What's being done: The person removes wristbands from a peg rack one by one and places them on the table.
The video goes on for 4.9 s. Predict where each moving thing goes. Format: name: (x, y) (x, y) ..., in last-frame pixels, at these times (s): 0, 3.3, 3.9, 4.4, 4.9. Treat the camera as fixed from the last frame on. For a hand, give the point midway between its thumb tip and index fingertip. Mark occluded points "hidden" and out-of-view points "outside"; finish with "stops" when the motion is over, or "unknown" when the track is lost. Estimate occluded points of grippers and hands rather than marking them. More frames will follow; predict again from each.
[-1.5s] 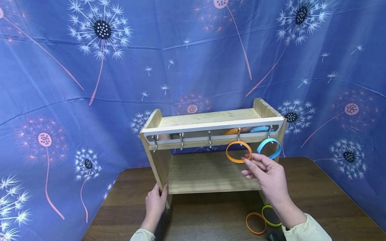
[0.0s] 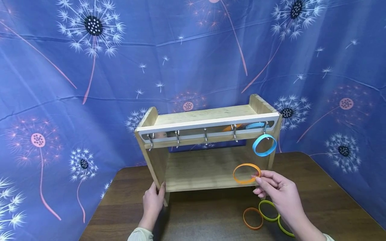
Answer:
orange wristband: (247, 174) (263, 236) stops
right hand: (261, 178) (281, 239) (280, 214) (279, 195) (278, 182)

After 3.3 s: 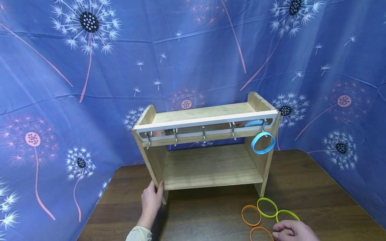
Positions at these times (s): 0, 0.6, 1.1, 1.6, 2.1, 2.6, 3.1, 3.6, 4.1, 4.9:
right hand: (279, 237) (278, 212) (277, 193) (276, 180) (275, 166) (271, 157) (273, 154) (275, 153) (276, 153) (281, 156)

